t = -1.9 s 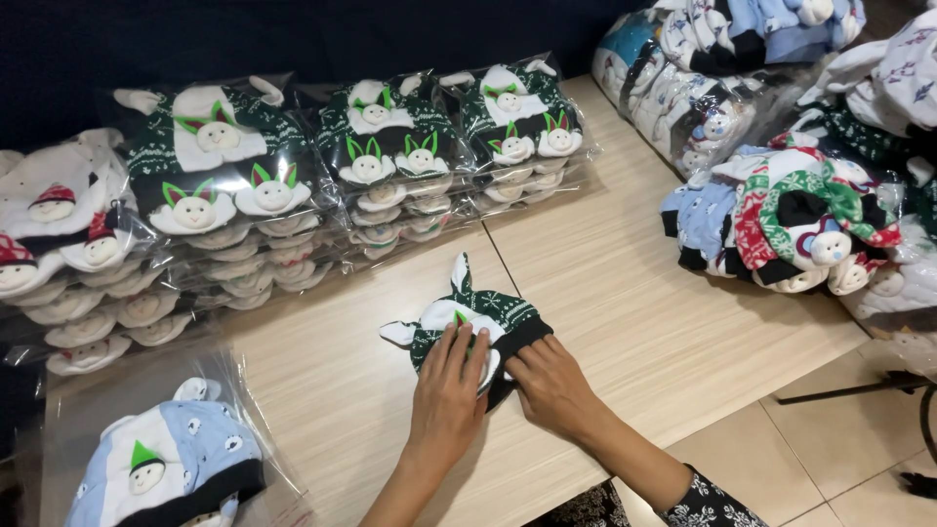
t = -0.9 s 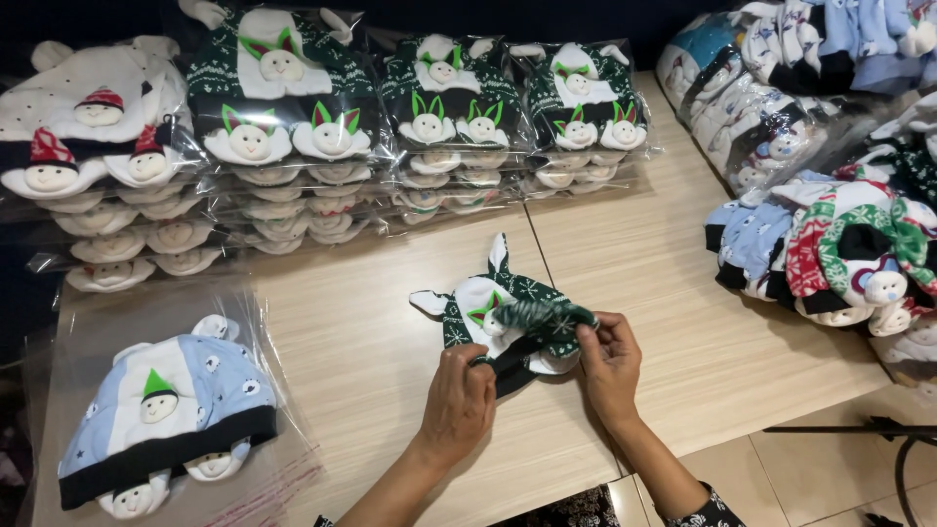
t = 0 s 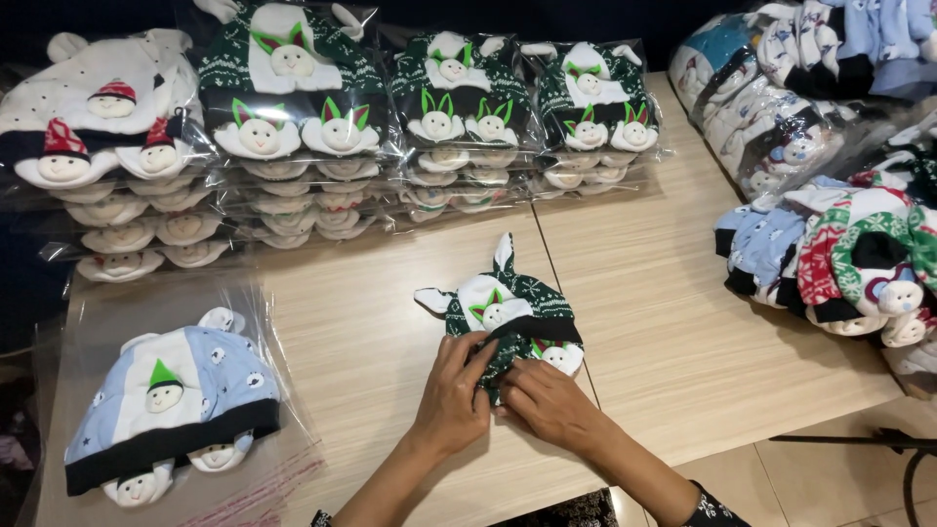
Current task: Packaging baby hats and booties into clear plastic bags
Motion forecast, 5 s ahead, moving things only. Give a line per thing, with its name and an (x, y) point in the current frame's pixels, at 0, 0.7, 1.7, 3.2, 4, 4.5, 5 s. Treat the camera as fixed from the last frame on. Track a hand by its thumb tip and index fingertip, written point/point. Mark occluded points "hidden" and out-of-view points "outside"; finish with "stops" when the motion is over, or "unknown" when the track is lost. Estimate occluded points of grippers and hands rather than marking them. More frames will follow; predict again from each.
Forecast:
green bootie with bunny face: (499, 360) hidden (508, 380) hidden hidden hidden hidden
green bootie with bunny face: (559, 356) (559, 356) (557, 367) (543, 359) stops
left hand: (470, 386)/(496, 342) (484, 396)/(506, 338) (497, 383)/(502, 357) (526, 347)/(530, 336) (537, 348)/(528, 338) (532, 354)/(533, 348) (530, 345)/(529, 342)
right hand: (494, 409)/(509, 394) (492, 413)/(500, 392) (542, 363)/(535, 352) (548, 344)/(552, 334) (543, 345)/(553, 338) (546, 342)/(554, 341) (542, 350)/(547, 349)

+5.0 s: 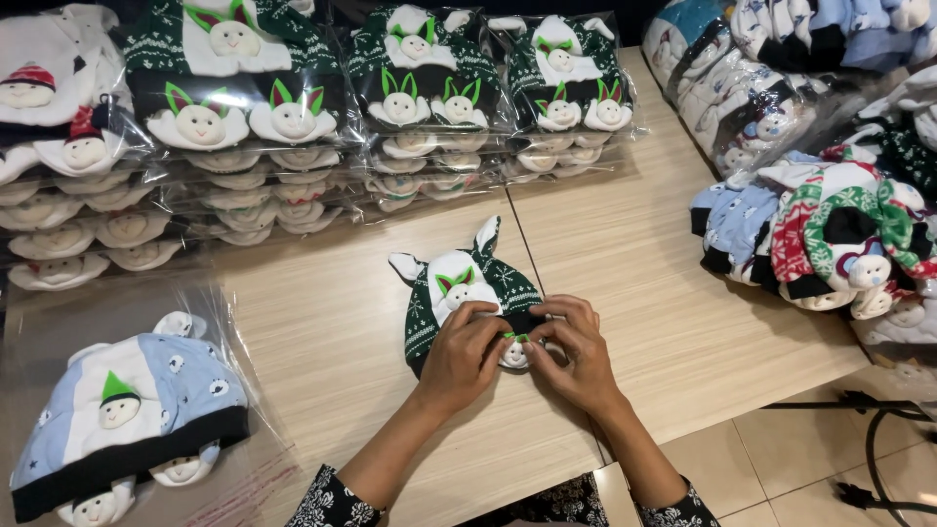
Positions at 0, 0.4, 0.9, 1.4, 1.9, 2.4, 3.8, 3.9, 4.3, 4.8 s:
green bootie with bunny face: hidden hidden (479, 356) (456, 354) stops
left hand: (509, 337)/(507, 334) (505, 330)/(505, 307) (476, 301)/(496, 286) (441, 348)/(447, 351) (433, 347)/(448, 336) (440, 346)/(450, 332) (449, 359)/(447, 348) (449, 357)/(446, 348) (446, 346)/(444, 344) (440, 347)/(447, 341)
right hand: (520, 342)/(526, 340) (527, 334)/(534, 332) (535, 324)/(528, 314) (471, 352)/(475, 351) (473, 340)/(477, 330) (467, 346)/(469, 336) (478, 348)/(469, 351) (475, 348)/(468, 350) (467, 338)/(471, 319) (477, 339)/(463, 331)

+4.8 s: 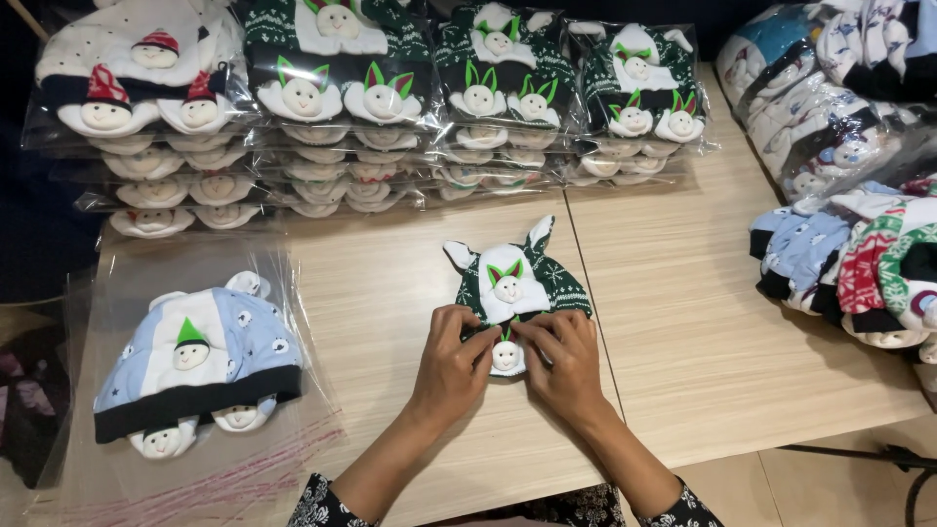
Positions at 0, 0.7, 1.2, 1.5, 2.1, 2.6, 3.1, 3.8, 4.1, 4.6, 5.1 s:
green snowflake baby hat: (517, 294) (516, 295) (498, 300) stops
green bootie with bunny face: (505, 354) (508, 354) (487, 365) stops
green bootie with bunny face: hidden (556, 347) (535, 349) (546, 350) stops
light blue baby hat and booties set: (196, 362) (196, 362) (196, 362) (196, 362) (176, 353) (170, 358) (167, 357) (168, 357) (156, 360) (176, 353) (216, 351)
clear plastic bag: hidden hidden hidden hidden (221, 394) (219, 395) (208, 397) (208, 391) (233, 375) (347, 343) (415, 327)
left hand: (489, 340)/(497, 335) (484, 335)/(493, 320) (486, 336)/(490, 325) (364, 322)/(335, 286) (221, 373)/(191, 363) (216, 381)/(187, 374) (209, 385)/(181, 377) (209, 387)/(185, 380) (193, 398)/(159, 396) (232, 380)/(189, 367) (390, 377)/(363, 340)
right hand: (526, 338)/(513, 328) (588, 321)/(563, 326) (555, 342)/(537, 338) (440, 370)/(416, 366) (310, 339)/(297, 335) (265, 349)/(242, 328) (242, 350)/(273, 283) (261, 354)/(261, 283) (266, 330)/(278, 276) (419, 280)/(397, 247) (496, 273)/(492, 237)

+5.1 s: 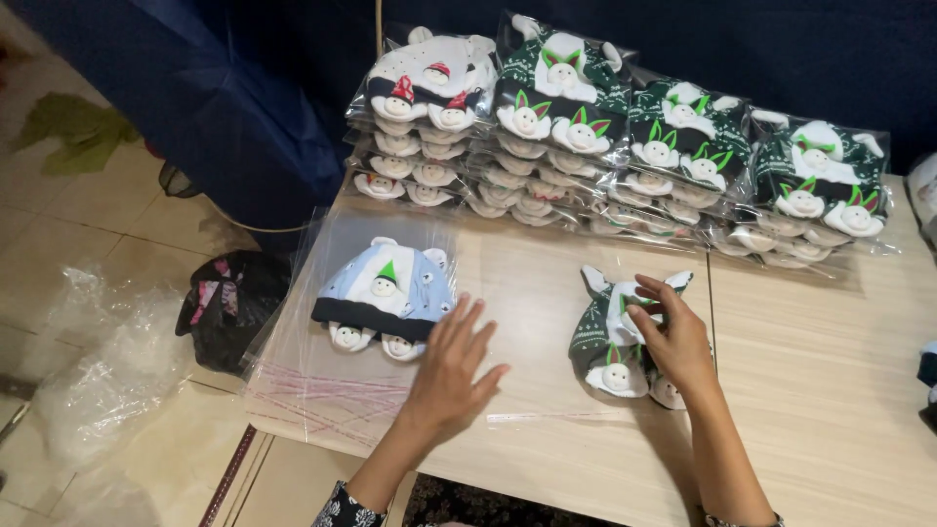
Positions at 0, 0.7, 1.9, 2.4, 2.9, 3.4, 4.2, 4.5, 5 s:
green snowflake baby hat: (630, 325) (645, 329) (741, 355) (741, 355) (741, 355) (741, 355) (733, 356) (719, 352) (703, 349)
green bootie with bunny face: (616, 376) (621, 374) (727, 408) (727, 408) (727, 408) (727, 408) (727, 408) (713, 405) (687, 398)
green bootie with bunny face: (666, 391) (677, 386) (784, 413) (784, 413) (784, 413) (784, 413) (784, 403) hidden hidden
clear plastic bag: (542, 331) (578, 322) (557, 332) (560, 327) (560, 330) (555, 320) (550, 315) (545, 314) (544, 308)
left hand: (511, 363)/(496, 324) (601, 397)/(597, 332) (580, 390)/(581, 339) (581, 422)/(580, 384) (580, 398)/(576, 390) (575, 394)/(595, 376) (555, 394)/(583, 386) (556, 390)/(581, 386) (559, 393)/(590, 377)
right hand: (630, 311)/(635, 278) (684, 357)/(714, 322) (595, 435)/(597, 411) (595, 431)/(598, 409) (596, 434)/(596, 410) (600, 425)/(605, 400) (755, 389)/(827, 367) (743, 383)/(746, 365) (618, 398)/(697, 345)

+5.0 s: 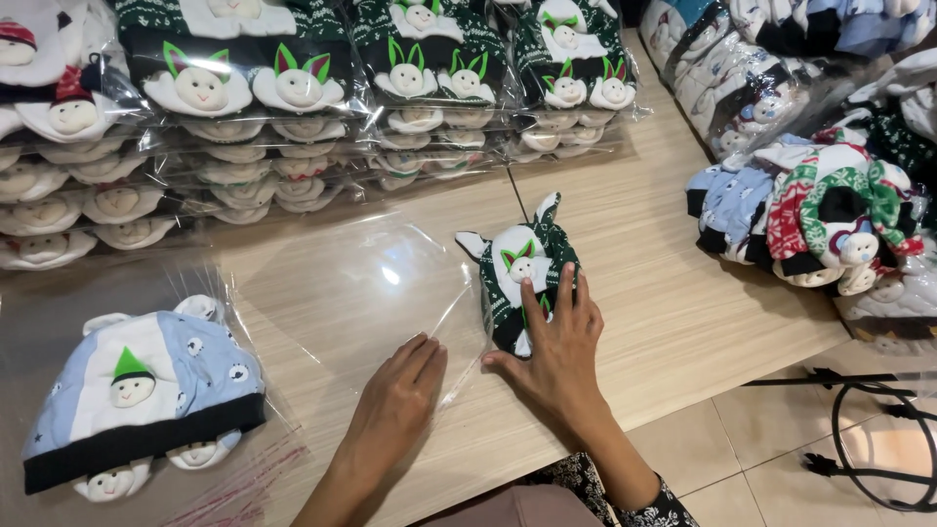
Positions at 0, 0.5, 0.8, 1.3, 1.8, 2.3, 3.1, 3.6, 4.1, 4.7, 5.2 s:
green snowflake baby hat: (530, 274) (543, 272) (587, 275) (579, 320) (512, 407) (528, 420) (509, 362) (476, 348) (484, 335) (478, 314) (502, 316)
clear plastic bag: (366, 307) (374, 313) (388, 307) (383, 304) (391, 308) (391, 309) (386, 313) (409, 317) (464, 326) (467, 309) (493, 319)
left hand: (423, 381)/(445, 351) (441, 380)/(450, 348) (443, 385)/(454, 347) (442, 380)/(457, 346) (452, 395)/(453, 338) (458, 389)/(452, 327) (441, 372)/(450, 336) (438, 386)/(478, 339) (515, 413)/(547, 370) (520, 412)/(554, 367) (513, 409)/(540, 362)
right hand: (478, 356)/(523, 274) (540, 319)/(548, 289) (606, 317)/(614, 299) (621, 375)/(614, 359) (563, 436)/(553, 438) (583, 434)/(581, 450) (541, 409)/(543, 406) (502, 401)/(498, 385) (524, 410)/(525, 403) (509, 363)/(530, 312) (537, 402)/(550, 346)

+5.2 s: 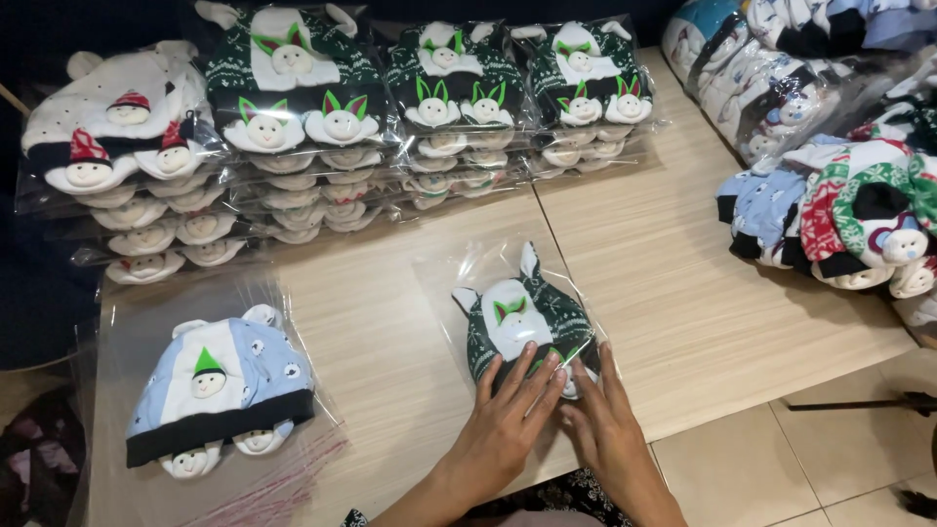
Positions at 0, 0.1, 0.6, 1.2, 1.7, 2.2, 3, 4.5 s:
green snowflake baby hat: (524, 328) (529, 329) (533, 336) (531, 334) (526, 327) (509, 299) stops
green bootie with bunny face: hidden hidden hidden (530, 401) (522, 394) (503, 359) stops
green bootie with bunny face: (574, 375) (576, 378) (582, 381) (577, 371) (575, 364) (555, 332) (554, 340) (558, 346)
clear plastic bag: (515, 331) (521, 335) (526, 342) stops
left hand: (537, 419)/(562, 372) (531, 418)/(564, 375) (554, 435)/(579, 398) (590, 497)/(586, 455) (588, 488)/(588, 459) (589, 492)/(588, 461) (536, 479)/(543, 466) (487, 391)/(431, 330)
right hand: (565, 414)/(575, 357) (574, 416)/(581, 369) (569, 427)/(589, 371) (560, 416)/(552, 369) (525, 412)/(521, 361) (505, 375)/(503, 325) (569, 430)/(561, 387) (598, 344)/(598, 311)

